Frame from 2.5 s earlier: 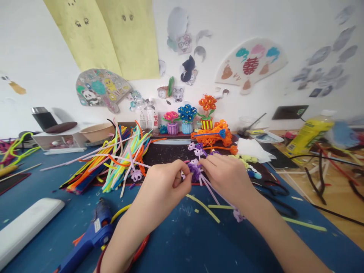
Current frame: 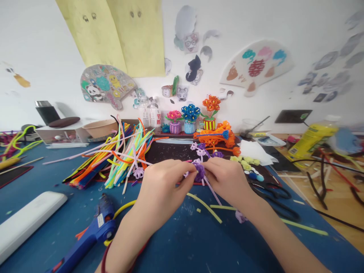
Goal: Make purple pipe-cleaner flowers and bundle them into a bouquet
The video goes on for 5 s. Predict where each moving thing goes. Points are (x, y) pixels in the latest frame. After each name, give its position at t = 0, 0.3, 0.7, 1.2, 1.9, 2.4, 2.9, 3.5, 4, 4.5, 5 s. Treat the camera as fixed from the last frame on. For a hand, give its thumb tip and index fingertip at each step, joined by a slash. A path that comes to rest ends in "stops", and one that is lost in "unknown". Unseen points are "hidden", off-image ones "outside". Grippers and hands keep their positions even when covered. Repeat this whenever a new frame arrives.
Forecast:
dark purple pipe-cleaner flower with pale yellow center: (198, 169) (199, 169) (199, 169) (199, 169) (204, 167) (204, 174) (200, 168) stops
left hand: (193, 173)/(195, 174) (193, 173)/(195, 175) (193, 172)/(195, 174) (194, 172)/(195, 173) (184, 167)/(189, 163) (194, 177)/(202, 173) (188, 166)/(192, 166) (191, 167)/(193, 167) stops
right hand: (205, 167)/(201, 171) (205, 167)/(201, 171) (204, 167)/(201, 171) (205, 166)/(201, 171) (207, 169)/(208, 178) (204, 173)/(198, 181) (216, 167)/(211, 168) (209, 170)/(203, 171) (210, 170)/(206, 173) stops

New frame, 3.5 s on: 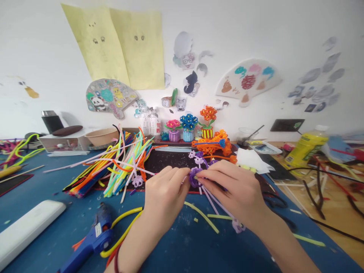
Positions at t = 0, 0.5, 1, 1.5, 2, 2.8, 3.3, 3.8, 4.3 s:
right hand: (204, 178)/(199, 180) (205, 178)/(201, 182) (205, 177)/(203, 181) (206, 176)/(203, 181) (207, 175)/(204, 180) (209, 175)/(203, 175) (218, 175)/(201, 174) (221, 177)/(198, 174) (221, 176)/(198, 173)

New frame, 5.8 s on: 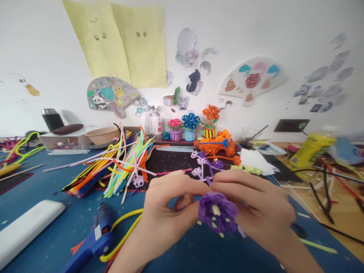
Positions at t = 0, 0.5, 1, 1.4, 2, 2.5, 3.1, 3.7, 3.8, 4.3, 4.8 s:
dark purple pipe-cleaner flower with pale yellow center: (217, 212) (219, 214) (216, 208) (216, 179) (217, 182) (221, 189) stops
left hand: (212, 204)/(213, 202) (213, 206)/(213, 203) (214, 204)/(211, 197) (195, 178)/(198, 175) (204, 200)/(207, 190) (210, 203)/(214, 199) (210, 202)/(215, 199) (209, 202)/(216, 199) (209, 202)/(216, 199) (209, 202)/(217, 201) (210, 201)/(222, 202)
right hand: (221, 187)/(210, 197) (222, 191)/(210, 200) (217, 196)/(206, 195) (224, 180)/(214, 184) (230, 179)/(217, 185) (238, 183)/(218, 187) stops

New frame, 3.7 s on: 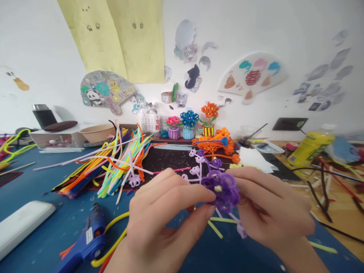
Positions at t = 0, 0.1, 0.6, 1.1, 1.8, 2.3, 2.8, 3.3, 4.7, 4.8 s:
left hand: (208, 205)/(216, 202) (209, 205)/(217, 203) (209, 206)/(218, 204) (210, 205)/(223, 206) (206, 202)/(219, 204) (206, 203)/(217, 209) (207, 204)/(217, 207) (203, 201)/(209, 209) (206, 208)/(214, 208) (206, 207)/(214, 210)
right hand: (239, 183)/(220, 189) (240, 183)/(221, 189) (240, 183)/(221, 187) (238, 183)/(220, 189) (237, 182)/(219, 190) (237, 182)/(219, 189) (238, 181)/(220, 187) (229, 180)/(216, 184) (234, 179)/(218, 191) (234, 179)/(218, 191)

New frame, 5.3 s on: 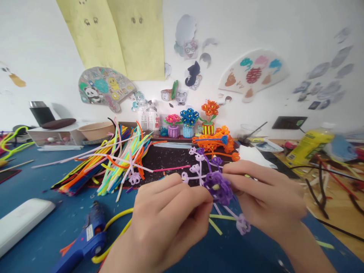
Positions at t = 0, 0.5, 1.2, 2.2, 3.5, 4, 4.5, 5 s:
dark purple pipe-cleaner flower with pale yellow center: (218, 187) (216, 188) (212, 186) (224, 173) (229, 175) (226, 174) (218, 150) (200, 151)
left hand: (202, 196)/(211, 205) (207, 204)/(216, 203) (204, 201)/(209, 203) (171, 168)/(169, 184) (157, 172)/(162, 161) (145, 155)/(148, 157) (163, 156)/(165, 156) (170, 163)/(176, 157)
right hand: (236, 174)/(221, 188) (235, 177)/(220, 188) (234, 176)/(217, 188) (229, 170)/(224, 179) (231, 171)/(229, 182) (228, 169)/(222, 176) (220, 159)/(217, 161) (204, 155)/(201, 156)

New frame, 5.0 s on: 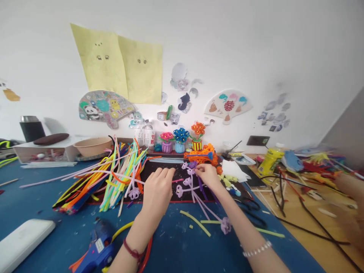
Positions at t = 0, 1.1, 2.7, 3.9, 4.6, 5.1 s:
dark purple pipe-cleaner flower with pale yellow center: (193, 165) (195, 166) (195, 166) (192, 157) (183, 172) (177, 163)
left hand: (171, 176)/(175, 171) (183, 175)/(186, 169) (172, 182)/(173, 188) (172, 183)/(172, 190) (184, 178)/(184, 184) (181, 172)/(176, 189)
right hand: (196, 169)/(194, 169) (184, 173)/(182, 177) (261, 245)/(276, 254) (205, 172)/(207, 175) (191, 178)/(190, 181) (252, 193)/(239, 192)

